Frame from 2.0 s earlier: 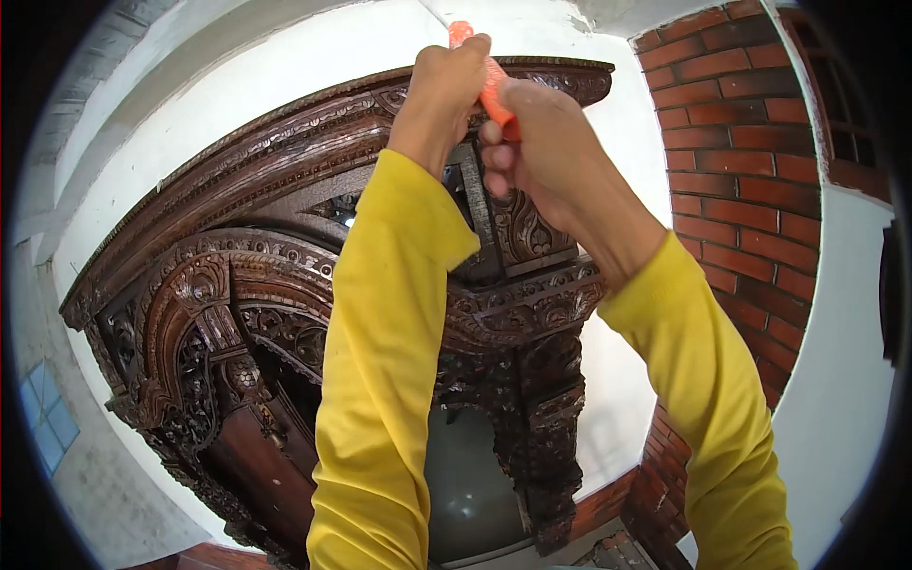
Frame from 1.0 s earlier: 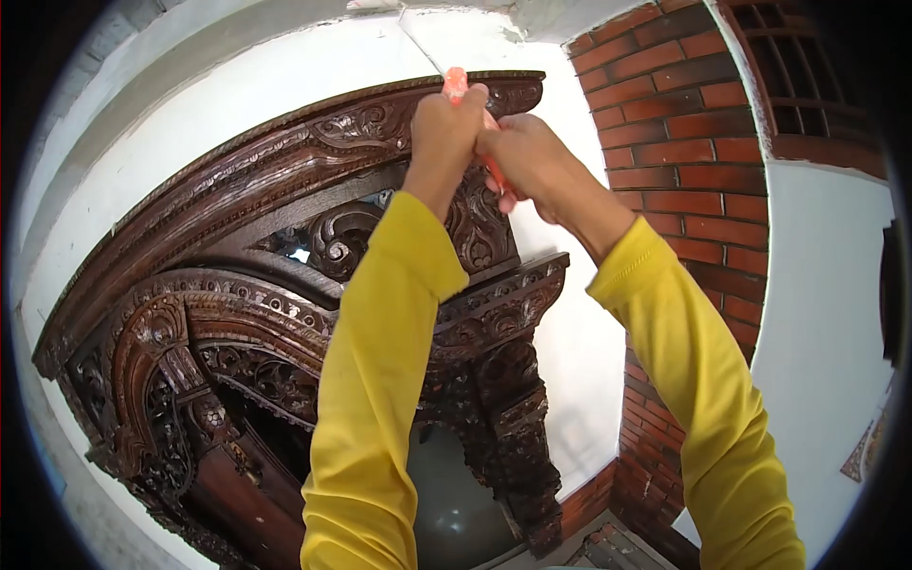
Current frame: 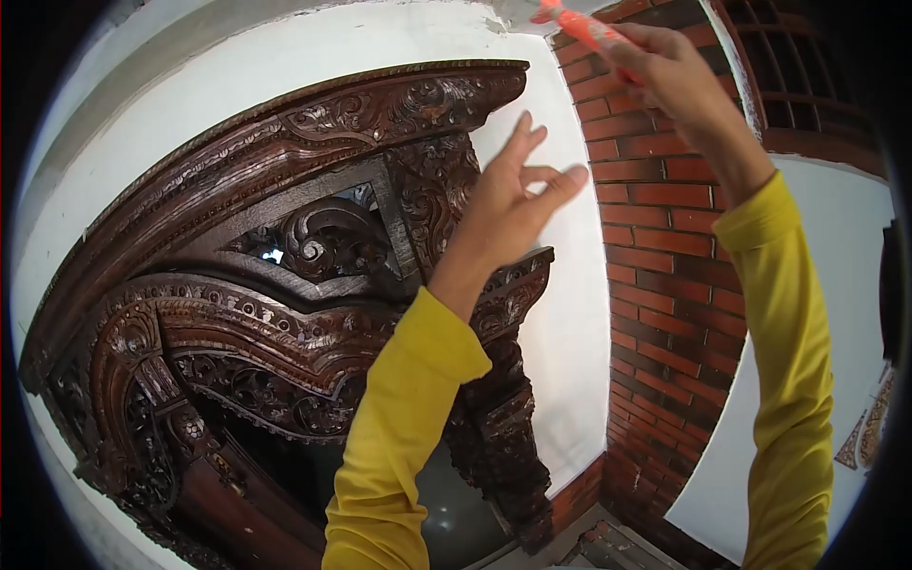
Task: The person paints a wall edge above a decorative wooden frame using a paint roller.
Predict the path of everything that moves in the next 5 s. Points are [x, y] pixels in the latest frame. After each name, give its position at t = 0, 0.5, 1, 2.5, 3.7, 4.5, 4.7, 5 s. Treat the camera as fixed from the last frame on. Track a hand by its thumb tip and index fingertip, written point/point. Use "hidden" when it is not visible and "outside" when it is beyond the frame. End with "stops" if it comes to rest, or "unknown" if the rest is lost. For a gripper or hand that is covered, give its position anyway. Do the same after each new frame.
paint roller with orange handle: [553, 10] [527, 22] [534, 15] [600, 17] [632, 32] [602, 23] [599, 8] [516, 17]
left hand: [579, 175]/[521, 120] [592, 259]/[558, 199] [601, 301]/[576, 235] [616, 433]/[610, 388] [552, 405]/[542, 364] [527, 416]/[518, 374] [513, 408]/[504, 365] [516, 369]/[502, 318]
right hand: [600, 39]/[597, 46] [565, 51]/[571, 67] [566, 33]/[578, 47] [635, 34]/[632, 38] [667, 55]/[664, 62] [645, 48]/[641, 53] [656, 41]/[648, 42] [542, 35]/[555, 40]

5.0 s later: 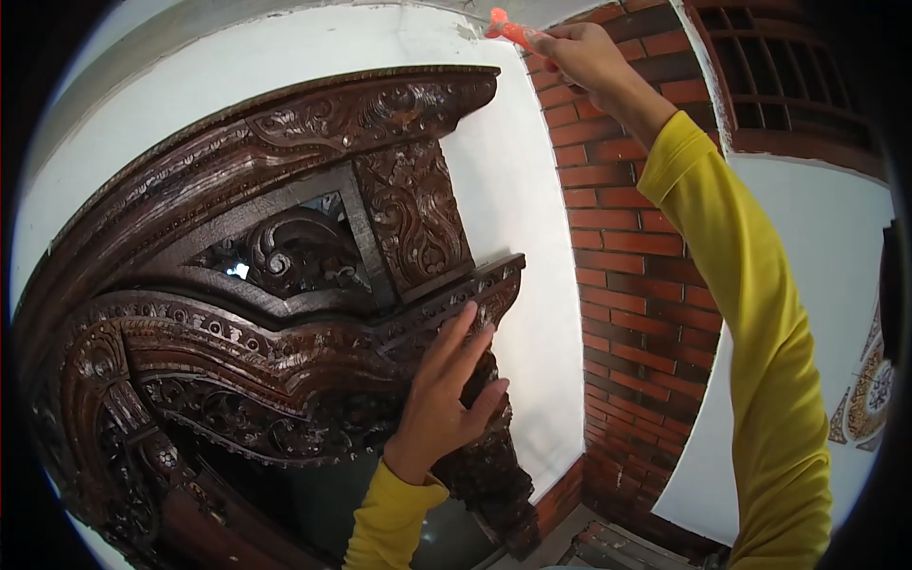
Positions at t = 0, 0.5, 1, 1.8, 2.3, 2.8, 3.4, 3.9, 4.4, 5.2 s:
paint roller with orange handle: [499, 20] [521, 14] outside [432, 22] [523, 10] [562, 14] [635, 37] [554, 39] [535, 121] [182, 183]
left hand: [506, 379]/[489, 327] [494, 397]/[477, 350] unknown
right hand: [526, 37]/[536, 44] [557, 31]/[559, 37] [619, 30]/[606, 35] [460, 45]/[473, 53] [564, 29]/[565, 33] [605, 35]/[600, 40] [674, 71]/[665, 73] [576, 53]/[579, 62] [581, 179]/[568, 159] [381, 455]/[363, 323]

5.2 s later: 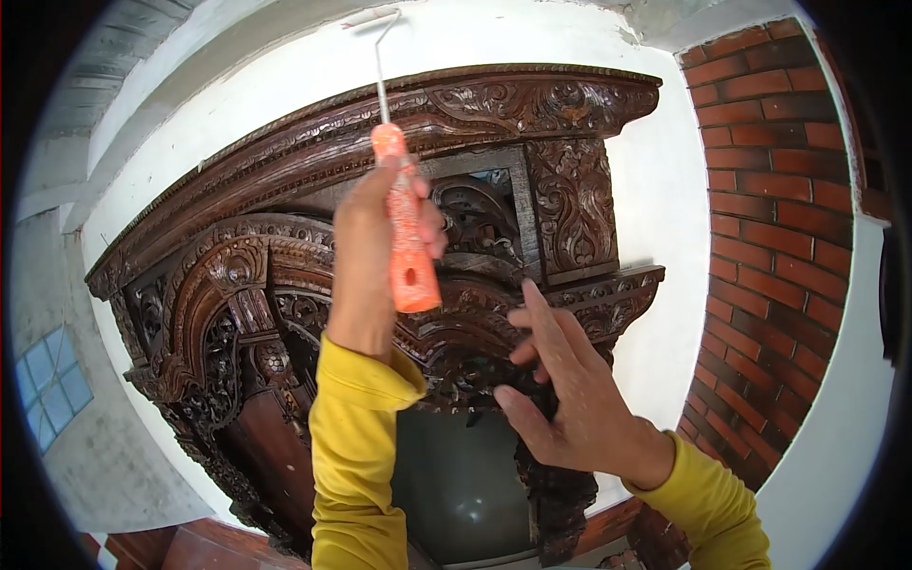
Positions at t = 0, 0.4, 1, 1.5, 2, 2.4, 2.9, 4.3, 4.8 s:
paint roller with orange handle: [388, 137] [278, 119] [279, 123] [256, 166] [252, 148] [367, 322] [420, 157] [379, 66] [463, 150]
left hand: [392, 158]/[423, 161] [268, 141]/[306, 133] [266, 140]/[299, 135] [246, 187]/[277, 174] [242, 165]/[268, 159] [375, 347]/[390, 322] [428, 185]/[450, 183] [366, 85]/[393, 83] [456, 175]/[479, 190]
right hand: [510, 393]/[536, 281] [569, 448]/[582, 386] [613, 474]/[631, 431] [621, 493]/[639, 456] [618, 502]/[635, 467] [602, 520]/[612, 494] [598, 532]/[599, 511] [618, 524]/[632, 481] [641, 537]/[655, 501]

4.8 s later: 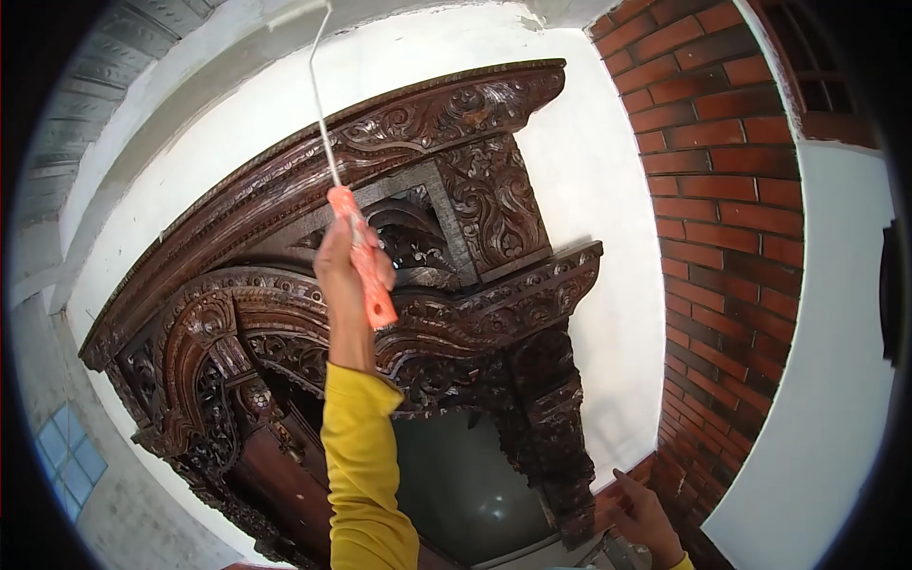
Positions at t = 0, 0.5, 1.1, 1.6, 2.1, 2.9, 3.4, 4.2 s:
paint roller with orange handle: [341, 197] [634, 439] outside outside hidden hidden hidden hidden
left hand: [339, 220]/[362, 226] [631, 466]/[644, 451] outside outside outside outside unknown
right hand: [608, 509]/[617, 472] [613, 517]/[625, 482] outside outside unknown

